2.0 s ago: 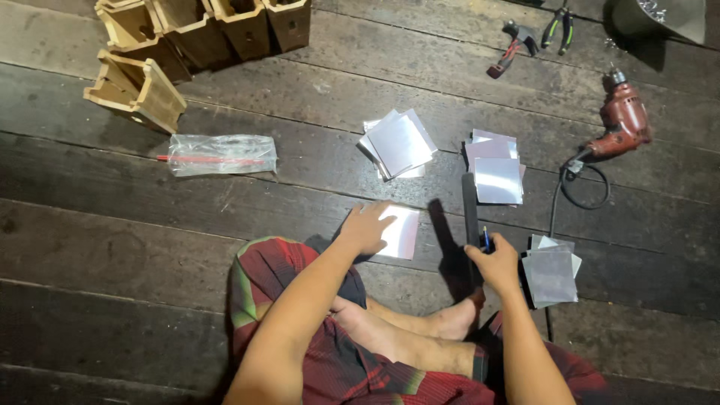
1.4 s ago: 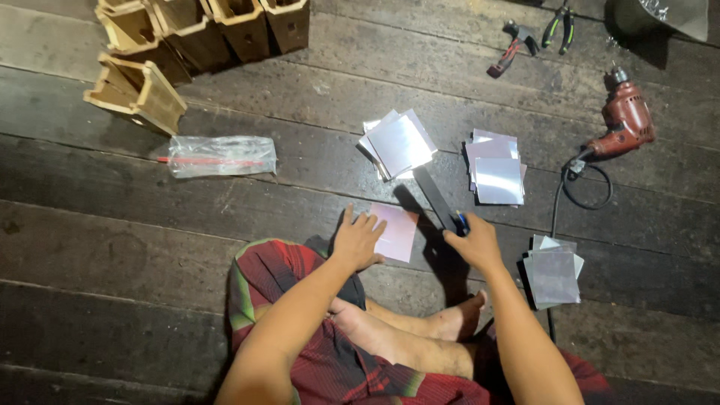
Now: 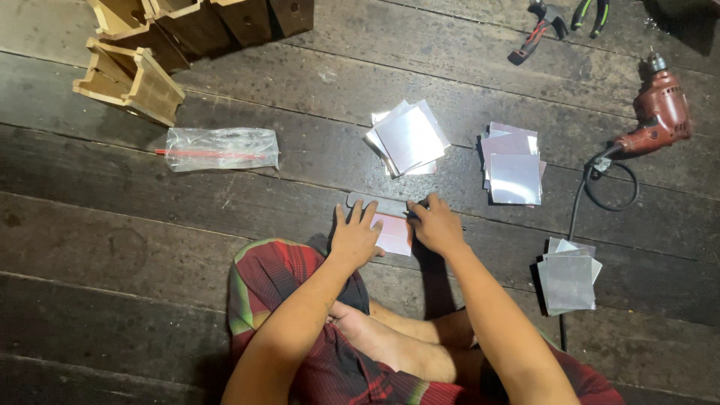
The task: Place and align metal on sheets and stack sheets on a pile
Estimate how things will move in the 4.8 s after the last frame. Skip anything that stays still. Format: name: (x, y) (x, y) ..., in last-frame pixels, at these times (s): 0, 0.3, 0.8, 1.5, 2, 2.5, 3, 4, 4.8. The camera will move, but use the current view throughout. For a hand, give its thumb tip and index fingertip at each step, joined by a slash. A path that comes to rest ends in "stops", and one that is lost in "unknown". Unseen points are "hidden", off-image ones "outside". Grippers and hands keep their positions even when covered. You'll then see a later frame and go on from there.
clear plastic bag with red stick: (222, 150) (222, 150) (222, 150) (222, 150) (222, 150) (222, 150) (222, 150) (142, 210) (120, 377)
blue pen-like scoring tool: (414, 210) (414, 211) (419, 210) (403, 217) (374, 212) (435, 224) (398, 206) stops
left hand: (383, 253)/(379, 223) (383, 255)/(380, 224) (368, 202)/(370, 206) (363, 194)/(363, 188) (365, 196)/(362, 190) (367, 197)/(362, 190) (318, 167)/(311, 138) (107, 231)/(110, 224) (101, 399)/(97, 402)
right hand: (411, 222)/(410, 208) (411, 222)/(411, 209) (405, 224)/(408, 205) (412, 232)/(403, 210) (388, 211)/(381, 213) (445, 230)/(442, 229) (393, 222)/(387, 212) stops

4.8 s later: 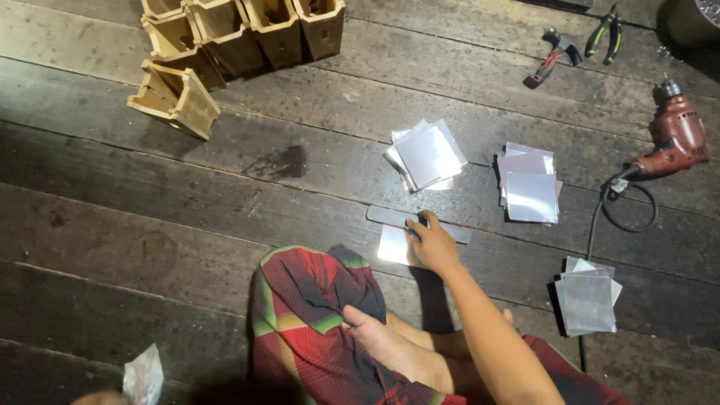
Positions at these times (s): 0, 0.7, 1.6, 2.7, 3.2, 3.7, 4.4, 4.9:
flat metal ruler: (414, 223) (417, 223) (473, 217) (437, 237) (426, 226) (421, 233) (422, 225) (423, 224)
shiny pinkish square sheet: (397, 242) (397, 242) (407, 253) (430, 242) (417, 243) stops
blue pen-like scoring tool: (419, 222) (447, 228) (497, 258) (460, 247) (453, 236) (455, 233) stops
left hand: (122, 397)/(118, 401) (261, 297)/(254, 316) (394, 247)/(415, 237) (422, 260)/(412, 221) (415, 257)/(405, 215) (401, 242)/(399, 211) (404, 240)/(402, 217) (395, 215)/(398, 218)
right hand: (414, 237)/(408, 223) (442, 239)/(448, 224) (479, 259)/(488, 255) (453, 254)/(461, 237) (446, 241)/(449, 223) (445, 246)/(445, 229) (446, 240)/(449, 223) (447, 239)/(448, 223)

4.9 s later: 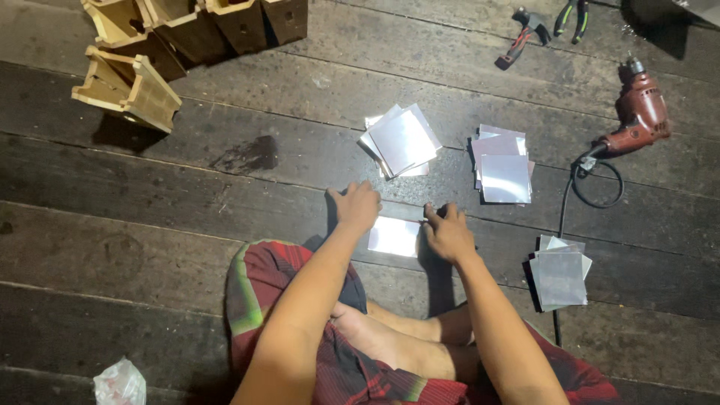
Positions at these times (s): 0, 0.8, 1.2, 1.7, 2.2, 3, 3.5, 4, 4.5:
flat metal ruler: (402, 211) (404, 212) (401, 210) (400, 206) (409, 210) (465, 220) (465, 220) (473, 219) (457, 218)
shiny pinkish square sheet: (395, 232) (395, 232) (395, 232) (395, 232) (400, 233) (540, 258) (551, 273) stops
shiny pinkish square sheet: (403, 142) (403, 142) (403, 142) (403, 142) (403, 142) (403, 142) (401, 138) (386, 152) (390, 234)
blue pen-like scoring tool: (436, 214) (382, 213) (401, 212) (428, 211) (437, 234) hidden hidden (489, 245) (472, 247)
left hand: (373, 203)/(376, 206) (371, 198)/(375, 200) (370, 197)/(375, 199) (378, 209)/(368, 190) (386, 247)/(377, 204) (461, 238)/(439, 193) (396, 158)/(369, 118) (371, 152)/(353, 126) (388, 264)/(384, 222)
right hand: (426, 225)/(426, 209) (395, 221)/(390, 223) (427, 225)/(421, 227) (435, 223)/(432, 206) (429, 243)/(439, 226) (539, 266)/(561, 266) (494, 254)/(520, 245) (471, 249)/(480, 247) (454, 252)/(466, 243)

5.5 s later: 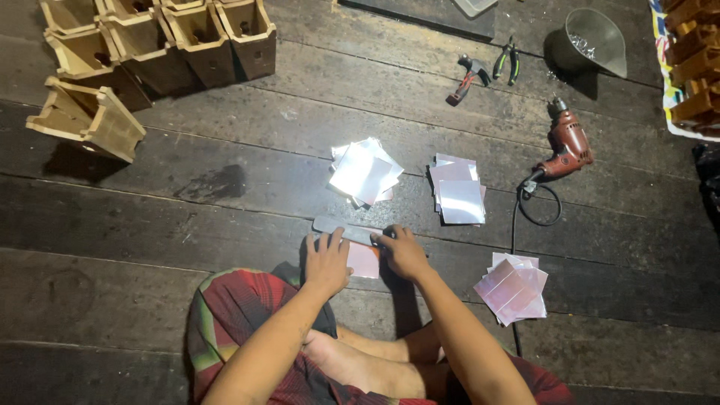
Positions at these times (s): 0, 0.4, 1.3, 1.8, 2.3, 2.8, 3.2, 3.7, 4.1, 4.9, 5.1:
flat metal ruler: (358, 234) (358, 238) (351, 233) (355, 234) (353, 230) (349, 232) (417, 239) (421, 243) (398, 237) (359, 234) (357, 232)
blue pen-like scoring tool: (387, 234) (379, 232) (375, 234) (346, 239) (376, 244) (408, 250) (435, 255) (439, 260) (420, 253) (380, 234) (379, 231)
left hand: (351, 271)/(345, 242) (352, 269)/(346, 235) (333, 225)/(331, 216) (334, 228)/(327, 214) (333, 226)/(326, 213) (335, 228)/(327, 217) (353, 250)/(357, 228) (353, 299)/(348, 259) (355, 272)/(352, 239) (353, 268)/(341, 232) (339, 238)/(339, 233)
right hand: (385, 251)/(377, 242) (389, 255)/(372, 242) (373, 250)/(369, 232) (362, 242)/(348, 235) (378, 244)/(374, 241) (373, 238)/(366, 228) (421, 265)/(436, 255) (421, 265)/(437, 259) (405, 263)/(420, 252) (380, 247)/(373, 232) (378, 251)/(372, 233)

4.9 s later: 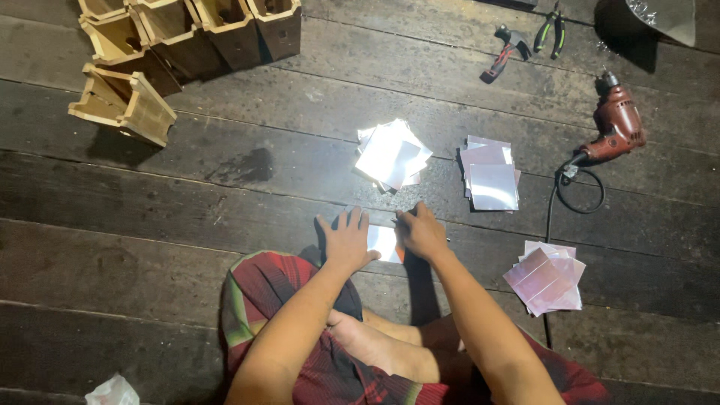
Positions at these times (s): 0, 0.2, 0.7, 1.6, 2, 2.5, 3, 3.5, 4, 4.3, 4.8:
flat metal ruler: (384, 218) (382, 217) (398, 219) (392, 216) (375, 216) (454, 226) (434, 221) (389, 222) (382, 224) (381, 223) (381, 217)
blue pen-like scoring tool: (405, 218) (405, 216) (371, 223) (420, 228) (442, 232) (473, 238) (452, 233) (407, 228) hidden hidden hidden
left hand: (378, 253)/(366, 216) (364, 223)/(363, 217) (362, 213)/(354, 191) (362, 213)/(352, 192) (364, 215)/(357, 205) (379, 265)/(380, 230) (379, 270)/(370, 237) (374, 263)/(367, 229) (371, 262)/(370, 235) stops
right hand: (406, 232)/(398, 216) (403, 236)/(397, 218) (386, 227)/(375, 222) (424, 235)/(427, 230) (405, 226)/(397, 215) (456, 253)/(469, 235) (439, 248)/(451, 228) (406, 241)/(403, 221) (402, 245)/(391, 223) (402, 243)/(393, 221) (404, 229)/(387, 212)

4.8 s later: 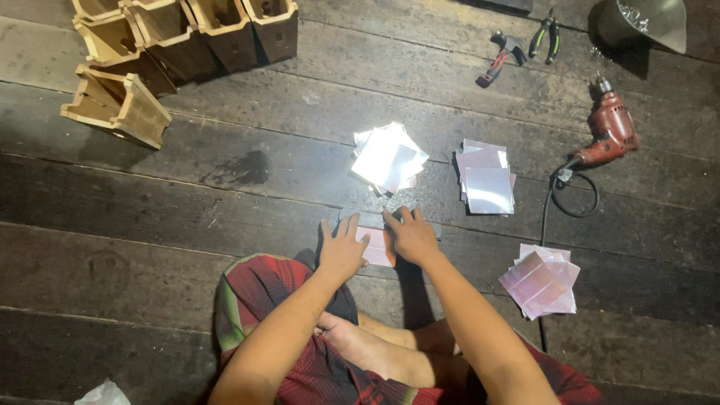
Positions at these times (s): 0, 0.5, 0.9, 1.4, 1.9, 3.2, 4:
flat metal ruler: (379, 222) (381, 222) (379, 220) (390, 223) (394, 224) (425, 229) (436, 221)
blue pen-like scoring tool: hidden (392, 227) (394, 223) (365, 225) (360, 223) (459, 246) (460, 248)
left hand: (367, 264)/(367, 238) (371, 248)/(368, 234) (355, 220)/(355, 207) (356, 218)/(351, 205) (356, 217)/(350, 205) (362, 249)/(368, 221) (369, 271)/(361, 231)
right hand: (402, 233)/(385, 217) (401, 231)/(395, 230) (400, 235)/(394, 226) (377, 231)/(368, 229) (375, 223)/(368, 229) (449, 257)/(458, 238) (439, 254)/(453, 233)

